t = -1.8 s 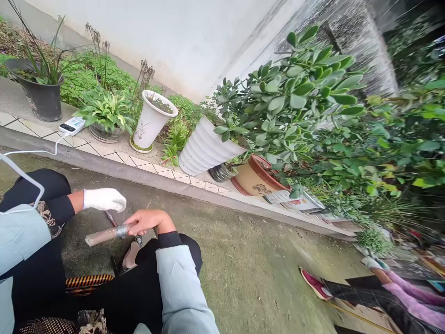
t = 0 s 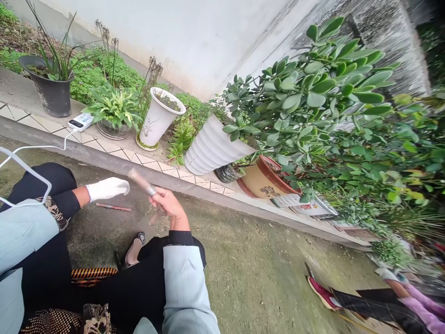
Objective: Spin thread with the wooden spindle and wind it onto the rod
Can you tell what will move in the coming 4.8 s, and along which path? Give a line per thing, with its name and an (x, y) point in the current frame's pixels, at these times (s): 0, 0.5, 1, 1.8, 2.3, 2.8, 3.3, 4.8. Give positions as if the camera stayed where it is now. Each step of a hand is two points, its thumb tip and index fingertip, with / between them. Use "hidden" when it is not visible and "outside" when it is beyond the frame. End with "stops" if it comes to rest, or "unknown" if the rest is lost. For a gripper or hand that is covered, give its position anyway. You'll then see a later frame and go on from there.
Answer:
wooden branch spindle with grey thread: (152, 191) (133, 214) (152, 192) (140, 202) (143, 196) (144, 201) (143, 195) (158, 188)
thin reddish rod: (113, 207) (106, 206) (109, 205) (103, 208) (97, 213) (97, 211) (90, 218) (98, 214)
left hand: (127, 191)/(126, 195) (125, 204)/(120, 207) (128, 198)/(124, 201) (128, 197)/(125, 200) (127, 210)/(123, 214) (131, 199)/(127, 203) (128, 209)/(124, 212) (131, 199)/(128, 203)
right hand: (150, 199)/(145, 197) (137, 218)/(135, 214) (149, 198)/(145, 192) (141, 211)/(134, 202) (143, 203)/(142, 199) (145, 208)/(138, 200) (144, 202)/(145, 197) (155, 194)/(151, 192)

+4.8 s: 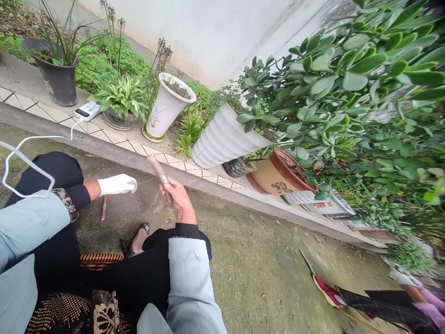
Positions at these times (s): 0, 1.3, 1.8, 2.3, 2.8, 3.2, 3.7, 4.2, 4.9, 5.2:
wooden branch spindle with grey thread: (164, 180) (154, 184) (148, 189) (149, 190) (150, 192) (158, 183) (149, 195) (152, 186) (166, 180) (153, 184)
thin reddish rod: (104, 204) (104, 212) (102, 213) (105, 215) (103, 213) (106, 213) (104, 214) stops
left hand: (137, 191)/(134, 194) (136, 205)/(132, 207) (140, 188)/(140, 189) (142, 195)/(141, 200) (136, 185)/(135, 190) (137, 205)/(133, 207) (136, 187)/(133, 191) (135, 205)/(131, 208) (137, 189)/(135, 194) (136, 203)/(132, 206)
right hand: (161, 186)/(158, 183) (152, 189)/(152, 186) (147, 197)/(141, 191) unknown

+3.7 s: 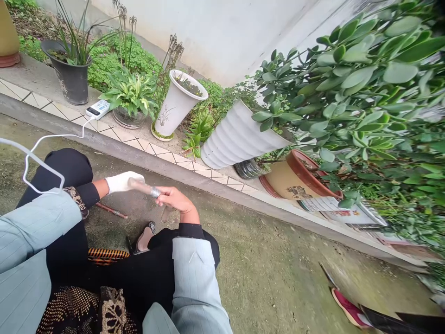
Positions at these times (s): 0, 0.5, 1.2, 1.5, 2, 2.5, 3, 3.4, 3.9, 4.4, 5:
wooden branch spindle with grey thread: (156, 193) (159, 184) (174, 179) (160, 183) (161, 188) (161, 183) (139, 210) (162, 179) (149, 202) (165, 177) (156, 184)
thin reddish rod: (111, 210) (112, 210) (111, 211) (113, 212) (112, 209) (118, 206) (120, 201) (119, 209) (113, 212) (134, 196) (128, 186)
left hand: (143, 185)/(141, 189) (141, 203)/(138, 206) (144, 187)/(142, 191) (143, 200)/(139, 204) (142, 185)/(141, 189) (144, 188)/(141, 192) (144, 186)/(141, 189) (146, 200)/(143, 205) (145, 193)/(141, 196) (145, 195)/(141, 199) (138, 200)/(141, 195)
right hand: (157, 200)/(149, 193) (158, 189)/(158, 187) (174, 182)/(169, 180) (159, 188)/(159, 183) (159, 195)/(152, 187) (162, 189)/(161, 184) (144, 216)/(137, 211) (160, 182)/(159, 180) (152, 210)/(144, 203) (162, 182)/(162, 178) (155, 193)/(152, 178)

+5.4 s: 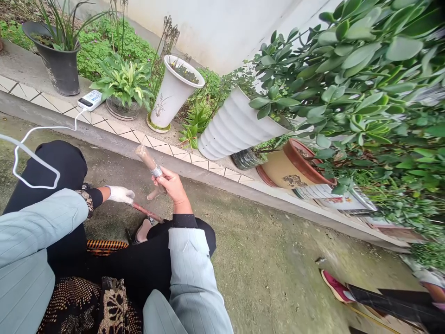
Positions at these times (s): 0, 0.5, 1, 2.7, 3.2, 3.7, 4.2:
wooden branch spindle with grey thread: (157, 173) (184, 163) (197, 166) (165, 154) (143, 182) (149, 180) (174, 158)
thin reddish rod: (145, 211) (144, 188) (146, 179) (128, 192) (131, 181) (133, 187) (135, 185)
left hand: (132, 203)/(134, 200) (134, 195)/(136, 190) (128, 186)/(130, 180) (152, 169)/(149, 174) (145, 170)/(141, 174) (147, 178)/(140, 181) (149, 171)/(144, 177)
right hand: (155, 178)/(152, 167) (182, 165)/(179, 160) (195, 168)/(192, 169) (165, 157)/(162, 159) (148, 184)/(149, 186) (151, 186)/(154, 187) (172, 162)/(172, 168)

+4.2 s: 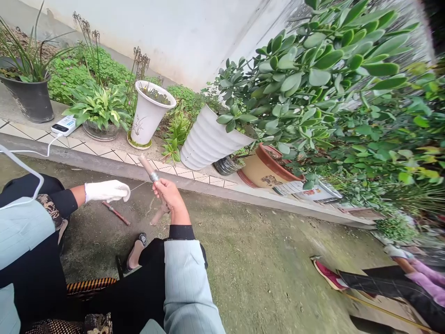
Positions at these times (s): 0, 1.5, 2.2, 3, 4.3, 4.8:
wooden branch spindle with grey thread: (154, 178) (165, 175) (125, 219) (116, 223) (169, 178) (128, 222)
thin reddish rod: (115, 212) (110, 214) (107, 208) (103, 208) (94, 215) (98, 214)
left hand: (129, 196)/(126, 202) (128, 200)/(122, 204) (123, 185)/(119, 190) (125, 191)/(121, 195) (128, 205)/(124, 210) (127, 195)/(122, 199)
right hand: (153, 183)/(154, 188) (161, 182)/(158, 185) (131, 225)/(129, 221) (124, 229)/(124, 228) (164, 183)/(162, 186) (135, 226)/(136, 226)

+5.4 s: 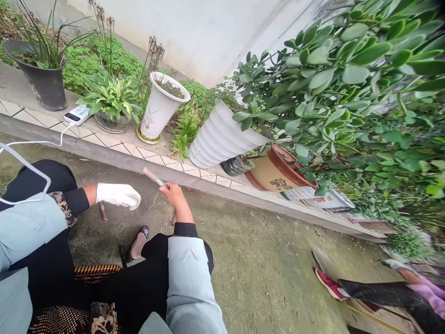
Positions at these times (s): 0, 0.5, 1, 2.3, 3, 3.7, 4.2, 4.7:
wooden branch spindle with grey thread: (160, 183) (133, 216) (157, 186) (133, 217) (151, 192) (172, 179) (135, 221) (161, 184)
thin reddish rod: (102, 208) (102, 206) (104, 210) (98, 211) (102, 219) (103, 220) (102, 221) (106, 224)
left hand: (137, 207)/(131, 211) (135, 184)/(131, 188) (139, 202)/(133, 206) (136, 186)/(131, 190) (140, 205)/(134, 209) (139, 192)/(139, 198) (137, 201)/(133, 203) (139, 203)/(134, 206)
right hand: (160, 190)/(161, 191) (140, 223)/(139, 221) (158, 192)/(160, 194) (138, 223)/(138, 222) (153, 198)/(155, 199) (170, 183)/(170, 187) (145, 223)/(140, 220) (159, 193)/(160, 193)

